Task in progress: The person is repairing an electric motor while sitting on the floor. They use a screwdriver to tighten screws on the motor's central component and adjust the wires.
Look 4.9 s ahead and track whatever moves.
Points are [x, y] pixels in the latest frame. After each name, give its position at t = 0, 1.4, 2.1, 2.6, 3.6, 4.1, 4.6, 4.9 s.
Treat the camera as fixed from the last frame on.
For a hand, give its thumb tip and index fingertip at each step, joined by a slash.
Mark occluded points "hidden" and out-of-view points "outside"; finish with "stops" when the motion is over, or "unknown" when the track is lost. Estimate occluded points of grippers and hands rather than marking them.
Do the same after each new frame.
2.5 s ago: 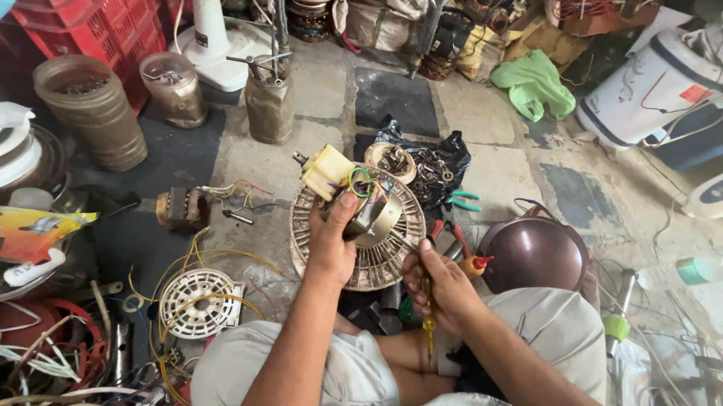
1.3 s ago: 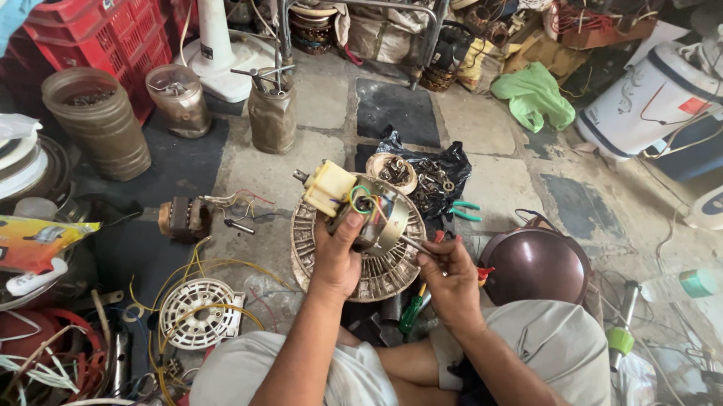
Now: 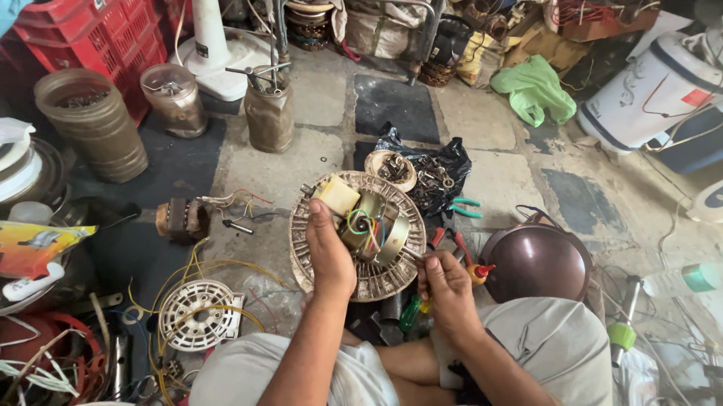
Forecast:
brass-colored electric fan motor with shaft: [373, 227] [368, 256] [363, 264] [365, 256] [364, 259] [360, 259] [364, 259] [354, 254]
yellow-handled screwdriver: [426, 306] [426, 348] [439, 361] hidden hidden [443, 339] hidden hidden
left hand: [311, 206]/[340, 193] [341, 223]/[341, 220] [332, 224]/[326, 227] [322, 230]/[324, 230] [329, 234]/[327, 230] [324, 233]/[325, 230] [345, 233]/[307, 228] [355, 241]/[299, 230]
right hand: [431, 260]/[420, 264] [427, 289]/[422, 297] [431, 288]/[425, 313] [430, 280]/[431, 274] [428, 279]/[425, 278] [431, 276]/[424, 292] [430, 282]/[429, 278] [418, 255]/[416, 287]

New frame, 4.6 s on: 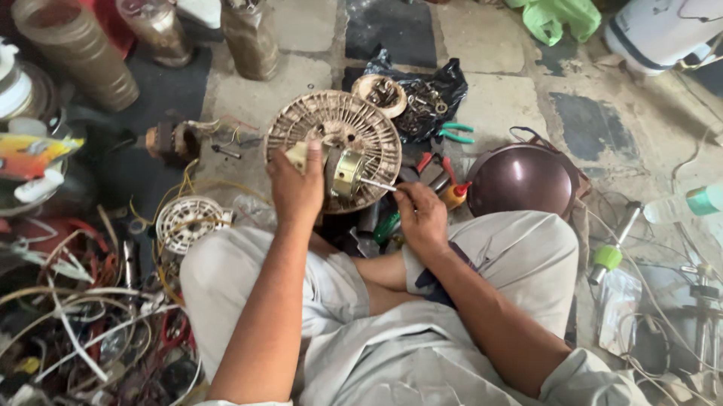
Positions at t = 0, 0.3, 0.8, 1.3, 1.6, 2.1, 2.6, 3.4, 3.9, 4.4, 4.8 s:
left hand: [317, 146]/[283, 144] [325, 153]/[273, 144] [311, 208]/[305, 149] [304, 202]/[305, 187] [307, 201]/[304, 163] stops
right hand: [401, 193]/[401, 190] [396, 171]/[395, 203] [353, 207]/[349, 137] [353, 205]/[344, 143] [405, 165]/[408, 146] [409, 167]/[405, 178] [409, 166]/[404, 179] [405, 170]/[403, 171] [414, 163]/[405, 182] [408, 174]/[408, 167] [409, 174]/[407, 176]

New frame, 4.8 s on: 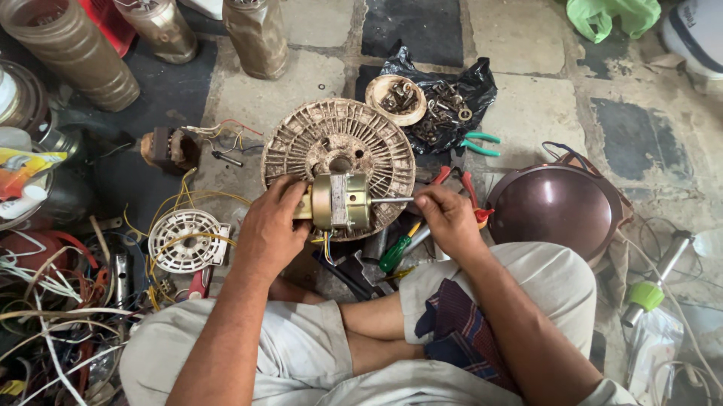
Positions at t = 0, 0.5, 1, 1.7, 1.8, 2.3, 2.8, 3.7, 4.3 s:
brass-colored electric fan motor with shaft: [338, 201] [339, 201] [332, 202] [346, 189] [344, 188] [339, 192] [335, 187] stops
left hand: [305, 228]/[302, 182] [303, 227]/[304, 181] [290, 206]/[259, 178] [357, 175]/[292, 150] [356, 175]/[296, 151] [344, 173]/[293, 155] [343, 173]/[282, 152] [343, 169]/[282, 153] [343, 169]/[277, 153]
right hand: [418, 199]/[416, 199] [417, 194]/[417, 203] [415, 195]/[405, 211] [397, 236]/[400, 218] [399, 234]/[398, 230] [399, 237]/[401, 232] [403, 225]/[394, 246] [398, 232]/[404, 231] [402, 235]/[406, 233]

